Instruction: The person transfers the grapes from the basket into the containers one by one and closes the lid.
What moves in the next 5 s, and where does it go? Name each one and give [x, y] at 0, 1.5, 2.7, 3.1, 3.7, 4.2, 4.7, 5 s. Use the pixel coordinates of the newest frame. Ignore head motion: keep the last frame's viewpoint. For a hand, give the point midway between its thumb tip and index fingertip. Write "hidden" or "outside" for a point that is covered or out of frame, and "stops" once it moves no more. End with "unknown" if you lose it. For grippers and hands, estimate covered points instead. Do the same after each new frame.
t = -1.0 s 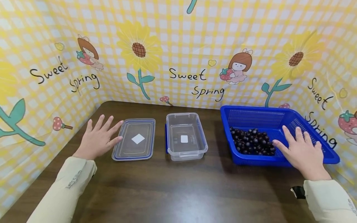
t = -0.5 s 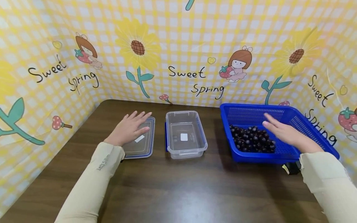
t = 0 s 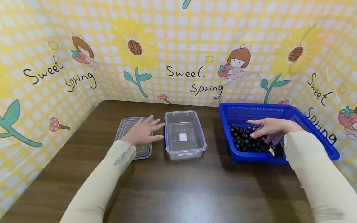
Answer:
dark purple grape bunch: [240, 140] [240, 140] hidden [239, 142] [240, 140] [240, 138] [242, 131] [242, 124]
right hand: [242, 127] [231, 129] unknown

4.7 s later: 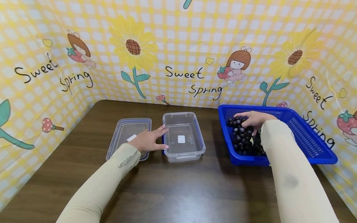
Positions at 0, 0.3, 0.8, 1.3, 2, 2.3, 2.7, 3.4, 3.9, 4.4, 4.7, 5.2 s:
dark purple grape bunch: [242, 134] [242, 127] [237, 119] [226, 117] [205, 126] [193, 128] [184, 132] [180, 136] [177, 138] [177, 139] [176, 141] [175, 141]
right hand: [231, 121] [232, 114] [229, 105] [217, 103] [195, 111] [185, 113] [176, 118] [173, 121] [171, 126] [170, 127] [168, 129] [167, 131]

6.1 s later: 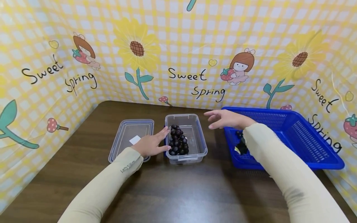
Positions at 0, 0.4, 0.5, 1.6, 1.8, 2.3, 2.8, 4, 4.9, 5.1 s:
dark purple grape bunch: [240, 134] [240, 134] [240, 134] [240, 134] [240, 134] [240, 134] [256, 143] [256, 138] [255, 131] [255, 129]
right hand: [200, 121] [223, 124] [231, 124] [253, 123] [255, 130] [248, 136] [245, 140] [249, 131] unknown

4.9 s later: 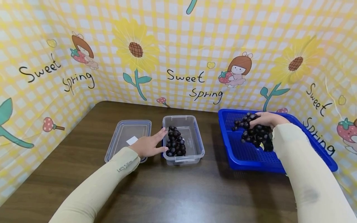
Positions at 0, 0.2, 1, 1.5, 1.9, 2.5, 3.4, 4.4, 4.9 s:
dark purple grape bunch: [251, 132] [251, 131] [236, 125] [213, 121] [195, 114] [191, 127] [190, 136] stops

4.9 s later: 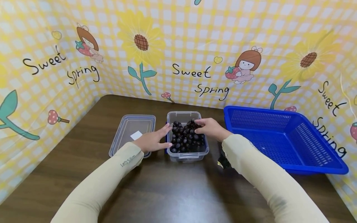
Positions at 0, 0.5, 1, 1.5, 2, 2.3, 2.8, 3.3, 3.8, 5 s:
clear plastic lid with blue seal: [133, 135] [133, 135] [133, 135] [133, 135] [133, 135] [133, 135] [132, 137] [134, 141] [131, 130] [180, 117]
left hand: [166, 135] [166, 135] [165, 136] [141, 126] [112, 134] [108, 140] [106, 152] [109, 158] [105, 146] [150, 120]
right hand: [188, 126] [183, 130] [179, 122] [157, 129] [147, 139] [143, 147] [145, 155] [147, 161] [145, 147] [197, 116]

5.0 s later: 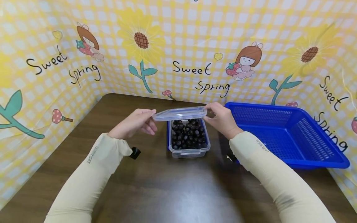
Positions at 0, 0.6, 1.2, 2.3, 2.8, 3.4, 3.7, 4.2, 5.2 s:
clear plastic lid with blue seal: [181, 114] [192, 104] [191, 97] [190, 104] [190, 109] [189, 116] [190, 118] [189, 123] [187, 127]
left hand: [151, 118] [162, 110] [164, 97] [163, 101] [166, 105] [168, 112] [168, 113] [168, 117] [166, 121]
right hand: [198, 113] [206, 105] [207, 97] [203, 99] [199, 106] [199, 113] [199, 116] [199, 122] [196, 123]

